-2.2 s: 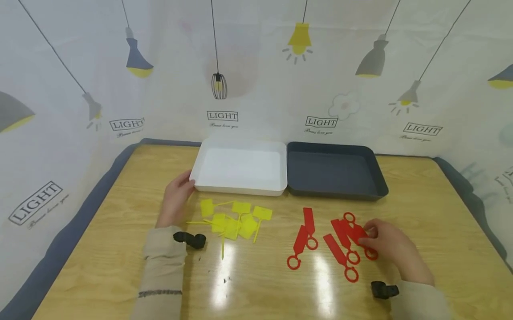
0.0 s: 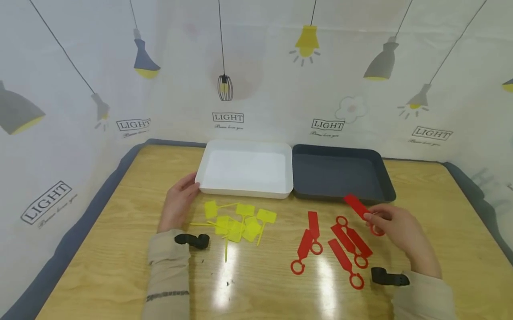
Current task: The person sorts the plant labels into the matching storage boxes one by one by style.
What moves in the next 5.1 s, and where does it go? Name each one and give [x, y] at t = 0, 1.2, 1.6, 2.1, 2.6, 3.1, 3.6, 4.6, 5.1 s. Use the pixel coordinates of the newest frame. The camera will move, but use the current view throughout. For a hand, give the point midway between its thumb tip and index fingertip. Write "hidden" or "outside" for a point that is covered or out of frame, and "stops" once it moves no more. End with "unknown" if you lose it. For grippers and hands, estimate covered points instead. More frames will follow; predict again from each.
red plastic plant label with ring: [362, 212] [341, 162] [333, 162] [322, 171] [314, 179] stops
right hand: [359, 210] [337, 168] [328, 169] [318, 175] [315, 185] [312, 186] [311, 187] [319, 174] [336, 188]

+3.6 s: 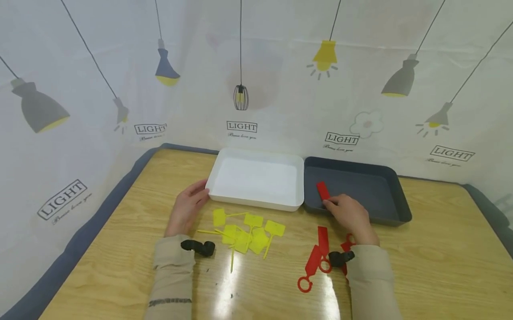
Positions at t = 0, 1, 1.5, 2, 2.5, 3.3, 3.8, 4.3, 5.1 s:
right hand: [322, 200] [332, 187] [350, 202] [349, 214] [330, 226] [324, 235] [327, 235] [333, 238] [337, 240]

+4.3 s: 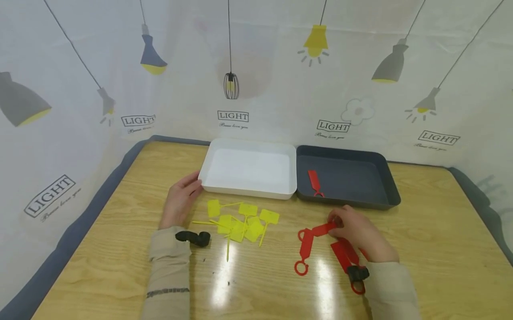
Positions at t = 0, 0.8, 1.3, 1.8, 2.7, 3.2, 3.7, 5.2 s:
red plastic plant label with ring: [320, 230] [319, 229] [321, 205] [335, 183] [341, 184] [338, 175] [335, 176] [313, 174]
right hand: [326, 225] [329, 227] [329, 212] [339, 194] [343, 189] [339, 183] [341, 181] [316, 182]

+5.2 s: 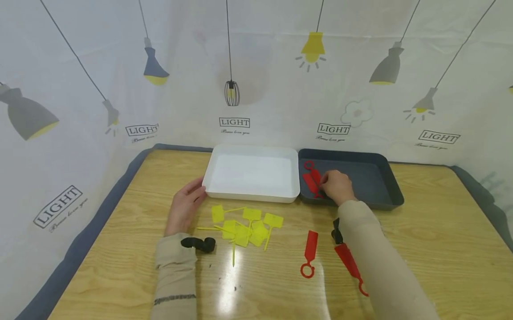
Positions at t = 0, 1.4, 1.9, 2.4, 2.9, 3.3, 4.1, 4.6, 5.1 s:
right hand: [319, 185] [316, 179] [324, 186] [340, 197] [352, 205] [367, 204] [366, 218] [364, 231] [359, 243]

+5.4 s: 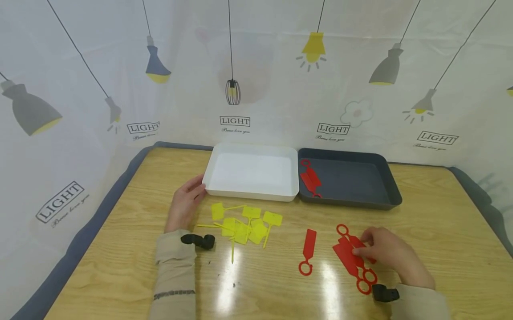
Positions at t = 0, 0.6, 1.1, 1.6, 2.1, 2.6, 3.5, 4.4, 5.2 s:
red plastic plant label with ring: [358, 245] [354, 245] [354, 244] [353, 240] [356, 236] [352, 229] [353, 216] [348, 193] [340, 179]
right hand: [353, 244] [352, 245] [352, 246] [353, 243] [353, 236] [352, 231] [353, 220] [349, 200] [341, 185]

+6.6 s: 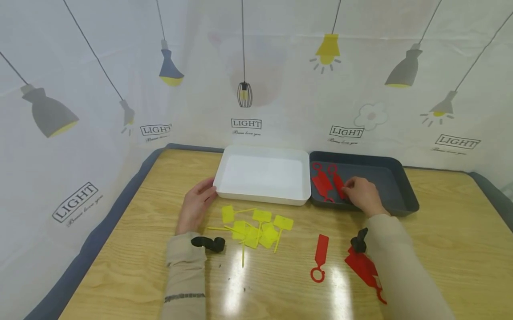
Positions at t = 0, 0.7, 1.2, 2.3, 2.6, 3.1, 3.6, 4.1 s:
right hand: [340, 187] [339, 190] [339, 190] [367, 187] [370, 196] [372, 203] [375, 204] [368, 208]

